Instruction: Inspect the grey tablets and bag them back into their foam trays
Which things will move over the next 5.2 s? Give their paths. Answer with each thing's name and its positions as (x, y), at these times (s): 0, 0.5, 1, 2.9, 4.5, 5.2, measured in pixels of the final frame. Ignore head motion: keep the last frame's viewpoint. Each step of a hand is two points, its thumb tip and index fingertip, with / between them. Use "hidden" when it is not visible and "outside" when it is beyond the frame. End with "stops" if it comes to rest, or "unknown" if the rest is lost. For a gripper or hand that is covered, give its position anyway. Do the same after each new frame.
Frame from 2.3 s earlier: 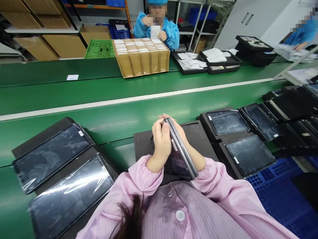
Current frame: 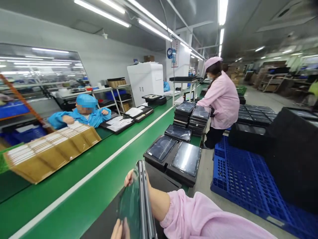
grey tablet: (134, 202) outside (137, 228) (132, 236) outside (166, 142)
grey tablet: (148, 201) hidden hidden (150, 203) (157, 199) (192, 156)
black foam tray: (144, 202) (144, 202) (144, 202) (144, 202) (135, 229) (180, 150)
left hand: (126, 222)/(117, 226) outside outside outside outside (127, 178)/(122, 175)

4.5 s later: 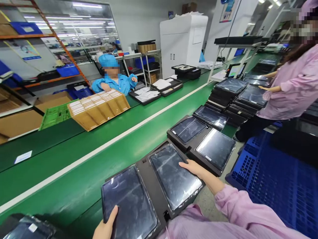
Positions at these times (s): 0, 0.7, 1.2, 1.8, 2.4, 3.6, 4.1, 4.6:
grey tablet: (128, 206) (191, 122) stops
grey tablet: (175, 174) (223, 145) (220, 148) stops
black foam tray: (153, 189) (206, 134) (202, 136) stops
clear plastic film with labels: hidden (148, 204) (148, 204) (147, 203) (145, 227) (141, 193) (145, 197) (145, 197)
clear plastic film with labels: hidden (174, 170) (174, 170) (174, 170) (174, 170) (174, 170) (174, 170) (181, 173)
left hand: (118, 205)/(118, 213) (150, 150)/(145, 145) (135, 232)/(128, 221) (134, 223)/(115, 223) outside (133, 204)/(113, 205) (133, 202)/(116, 197) (159, 186)/(157, 182)
right hand: (178, 163)/(181, 166) (227, 152)/(223, 151) unknown

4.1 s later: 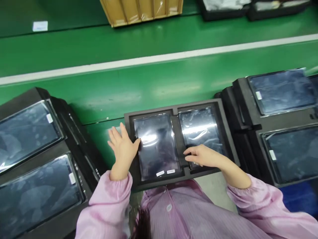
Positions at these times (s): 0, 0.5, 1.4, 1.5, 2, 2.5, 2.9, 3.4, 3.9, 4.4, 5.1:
grey tablet: (157, 146) (157, 146) (157, 146) (157, 146) (157, 146) (151, 141) (159, 150) (156, 153) (159, 154) (161, 158) (165, 153)
grey tablet: (201, 135) (201, 135) (201, 135) (201, 135) (201, 135) (212, 143) (163, 152) (157, 152) (160, 169) (160, 172) (169, 153)
clear plastic film with labels: (201, 135) (204, 142) (196, 132) (195, 127) (196, 128) (206, 132) (163, 149) (157, 151) hidden hidden hidden
left hand: (141, 138)/(124, 124) (178, 144)/(175, 137) (180, 132)/(183, 121) (179, 132)/(184, 123) (179, 162)/(190, 164) (156, 160)/(160, 152) (144, 172)/(139, 155) (144, 168)/(134, 154) (145, 183)/(132, 167) (140, 196)/(134, 173) (148, 122)/(146, 116)
right hand: (184, 149)/(181, 144) (204, 110)/(197, 117) (210, 141)/(207, 124) (210, 128)/(205, 113) (210, 125)/(216, 125) (220, 133)/(222, 132) (171, 144)/(171, 141) (161, 147)/(161, 142) (178, 177)/(177, 152) (180, 180)/(180, 157) (158, 152)/(163, 137)

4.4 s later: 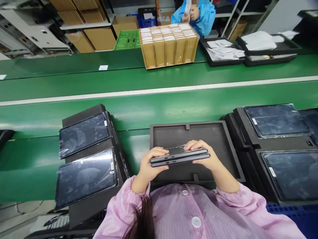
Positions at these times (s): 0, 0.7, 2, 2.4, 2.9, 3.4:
grey tablet: (179, 155) (179, 156) (174, 151) (175, 153) (175, 153) (180, 151)
grey tablet: (180, 160) (184, 156) (178, 152) (179, 153) (179, 153) (185, 150)
left hand: (169, 168)/(164, 157) (171, 131)/(168, 127) (173, 130)/(171, 120) (174, 134)/(172, 119) (172, 155)/(171, 139) (169, 112)/(181, 113)
right hand: (193, 163)/(193, 153) (176, 152)/(180, 143) (173, 130)/(173, 121) (174, 135)/(173, 121) (181, 155)/(177, 141) (180, 112)/(176, 107)

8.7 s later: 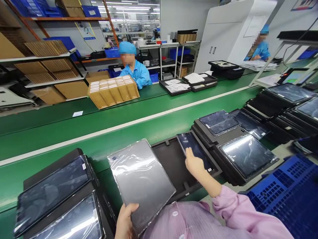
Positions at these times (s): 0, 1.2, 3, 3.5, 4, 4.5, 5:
grey tablet: (141, 183) (156, 167) (155, 146) (202, 96) (223, 120) stops
grey tablet: (195, 153) (189, 161) (188, 156) (248, 137) (254, 156) stops
black foam tray: (176, 166) (176, 166) (167, 149) (219, 118) (238, 138) stops
clear plastic film with labels: hidden hidden hidden (163, 175) (163, 175) (160, 173) (151, 175)
left hand: (138, 204)/(135, 201) (157, 205)/(159, 195) unknown
right hand: (188, 160)/(186, 151) (169, 208)/(174, 209) (208, 162)/(210, 163) (262, 166)/(261, 160) unknown

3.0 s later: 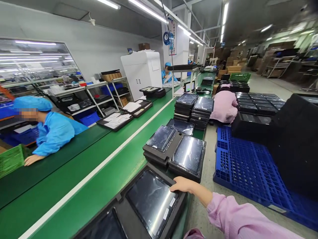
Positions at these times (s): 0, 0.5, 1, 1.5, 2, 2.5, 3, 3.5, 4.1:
grey tablet: (102, 229) (135, 133) (167, 138) (167, 138) (167, 138) (167, 138) hidden hidden hidden
grey tablet: (152, 201) (183, 146) (196, 156) (196, 156) (196, 156) (196, 156) hidden hidden hidden
black foam tray: (127, 212) (161, 141) (183, 147) (183, 147) (183, 147) (183, 147) (183, 147) (183, 147) hidden
right hand: (171, 192)/(173, 190) (198, 166)/(198, 160) unknown

